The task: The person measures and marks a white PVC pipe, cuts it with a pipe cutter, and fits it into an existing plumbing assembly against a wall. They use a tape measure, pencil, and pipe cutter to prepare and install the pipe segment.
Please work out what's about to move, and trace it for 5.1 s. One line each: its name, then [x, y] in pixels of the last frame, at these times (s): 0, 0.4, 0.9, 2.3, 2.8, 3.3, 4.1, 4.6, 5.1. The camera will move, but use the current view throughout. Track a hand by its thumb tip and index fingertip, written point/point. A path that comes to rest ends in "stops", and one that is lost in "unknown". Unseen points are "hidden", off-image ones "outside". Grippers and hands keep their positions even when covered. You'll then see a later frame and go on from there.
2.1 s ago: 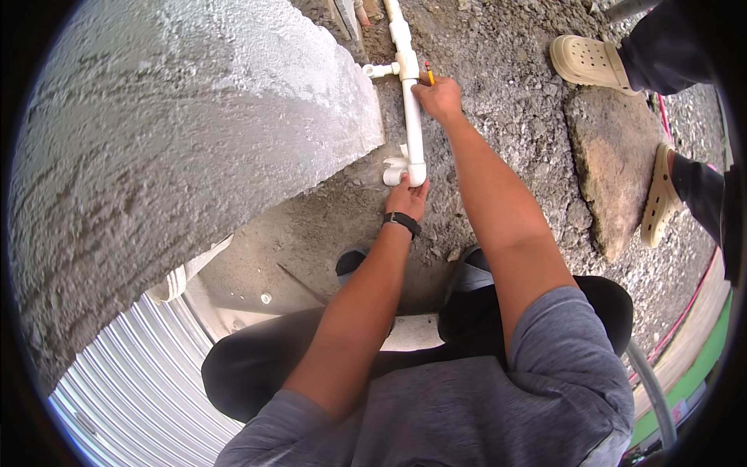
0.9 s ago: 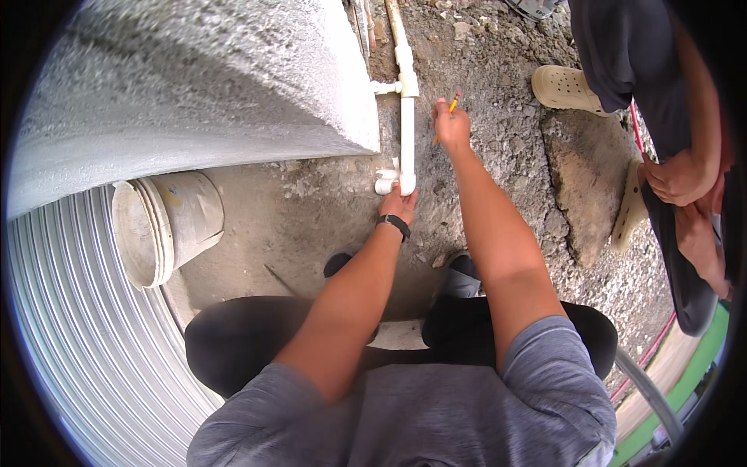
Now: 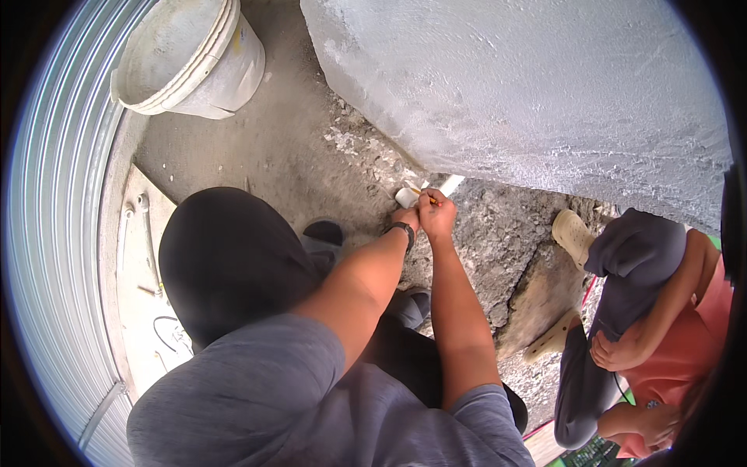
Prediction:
white PVC pipe with elbow fittings: [445, 191] [448, 193] [448, 194] [450, 196] [449, 196] [449, 195] [449, 194] [447, 193] [457, 231]
yellow pencil: [425, 195] [423, 196] [424, 196] [423, 195] [423, 196] [426, 196] [425, 195] [427, 195] [462, 195]
left hand: [421, 205]/[419, 209] [421, 211]/[421, 212] [423, 209]/[421, 210] [422, 207]/[422, 216] [421, 206]/[421, 216] [425, 210]/[422, 215] [423, 212]/[419, 216] [426, 208]/[423, 213] [434, 226]/[433, 230]
right hand: [425, 193]/[426, 192] [423, 194]/[424, 192] [423, 194]/[425, 192] [426, 195]/[426, 193] [426, 195]/[426, 194] [427, 193]/[427, 193] [427, 192]/[426, 193] [431, 192]/[429, 192] [470, 178]/[464, 189]

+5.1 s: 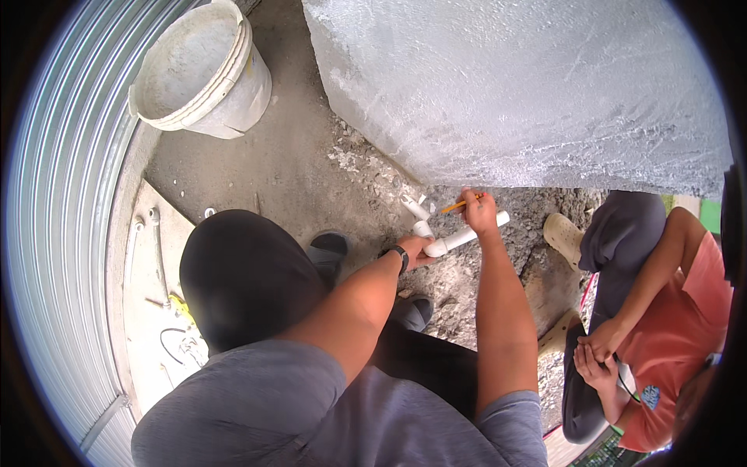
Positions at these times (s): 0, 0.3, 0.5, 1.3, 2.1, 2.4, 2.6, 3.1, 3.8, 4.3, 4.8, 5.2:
white PVC pipe with elbow fittings: [454, 241] [432, 255] [415, 252] [399, 243] [323, 233] [299, 209] [418, 341] outside outside outside [212, 426] [212, 426]
yellow pencil: [456, 205] [462, 207] [465, 208] hidden outside outside hidden hidden hidden hidden hidden hidden
left hand: [432, 237]/[431, 240] [416, 240]/[418, 252] [406, 236]/[401, 248] [410, 222]/[402, 225] [389, 284]/[339, 251] unknown
right hand: [463, 189]/[457, 200] [467, 186]/[463, 204] [458, 203]/[460, 210] [450, 231]/[452, 226] outside outside unknown

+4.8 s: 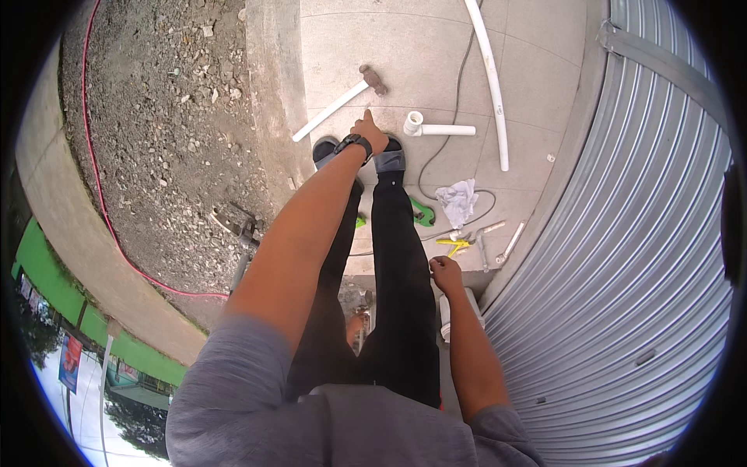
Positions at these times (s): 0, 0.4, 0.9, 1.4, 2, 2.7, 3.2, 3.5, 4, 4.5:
left hand: [380, 139]/[365, 113] [237, 249]/[232, 239] [147, 203]/[153, 205] [99, 25]/[115, 36] unknown
right hand: [431, 259]/[432, 260] [482, 221]/[481, 228] [549, 188]/[550, 176] unknown

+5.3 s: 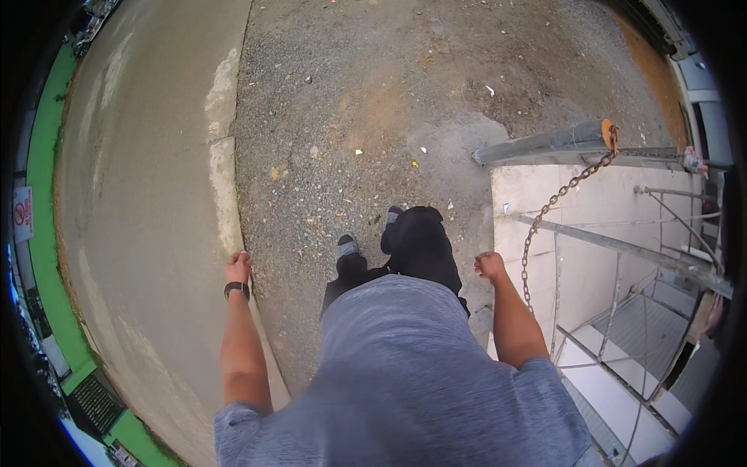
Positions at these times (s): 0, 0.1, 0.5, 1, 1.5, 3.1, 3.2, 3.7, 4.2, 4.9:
left hand: [246, 254]/[247, 254] [216, 192]/[217, 192] [346, 124]/[345, 128] outside outside/[518, 1] [650, 82]/[648, 81] [661, 95]/[660, 94] [678, 133]/[676, 132] [689, 153]/[687, 151] [696, 176]/[693, 173]
right hand: [474, 257]/[472, 260] [484, 243]/[480, 245] [501, 123]/[500, 129] [543, 92]/[541, 98] [573, 96]/[569, 94] [670, 145]/[668, 145] [669, 149]/[668, 149] [679, 177]/[678, 176] [692, 194]/[691, 194] [691, 207]/[690, 205]

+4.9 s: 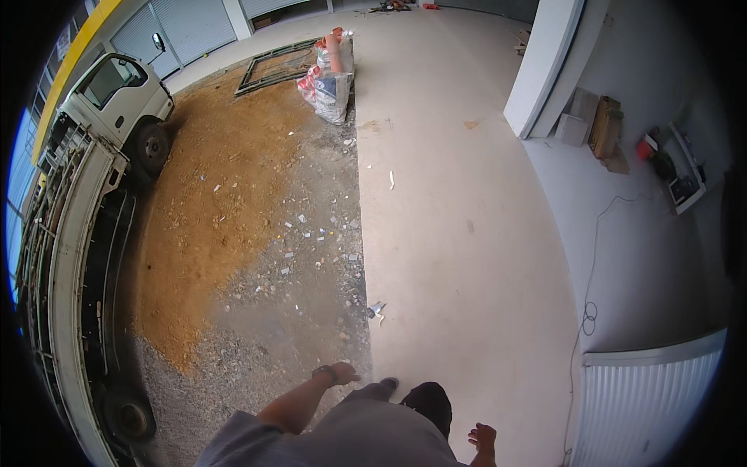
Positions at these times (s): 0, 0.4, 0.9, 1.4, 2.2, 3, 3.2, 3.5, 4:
left hand: [361, 379]/[353, 372] [368, 305]/[362, 305] [359, 262]/[357, 265] [361, 119]/[358, 124] [388, 57]/[389, 59] [393, 25]/[392, 31] [392, 26]/[392, 30] [385, 10]/[384, 13] [384, 8]/[384, 10]
right hand: [474, 424]/[470, 427] [486, 393]/[484, 396] [496, 182]/[498, 187] [484, 161]/[489, 165] [465, 71]/[466, 72] [444, 20]/[444, 22] [438, 16]/[439, 18] [430, 15]/[431, 17] [421, 3]/[423, 5]

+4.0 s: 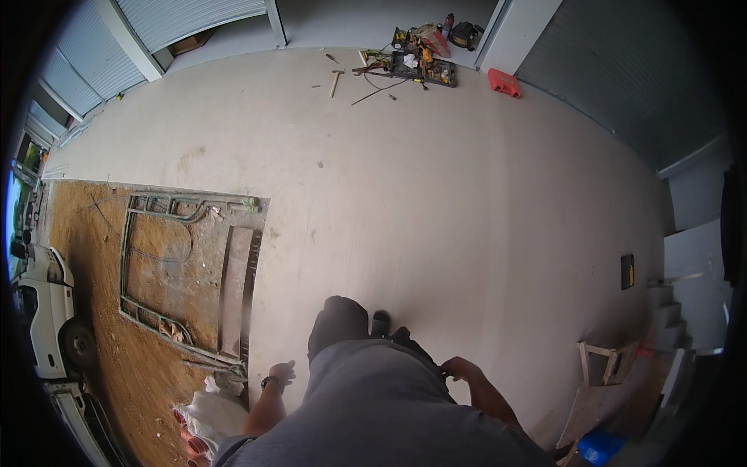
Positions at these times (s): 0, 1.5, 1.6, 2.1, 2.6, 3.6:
black smartphone: hidden hidden hidden [386, 13] [386, 4] outside
left hand: [292, 360]/[293, 364] [297, 71]/[297, 80] [289, 50]/[288, 59] [297, 14]/[296, 21] [312, 6]/[311, 8] outside
right hand: [436, 368]/[438, 373] [397, 56]/[396, 59] [393, 47]/[392, 49] [385, 13]/[386, 13] [384, 4]/[383, 5] outside

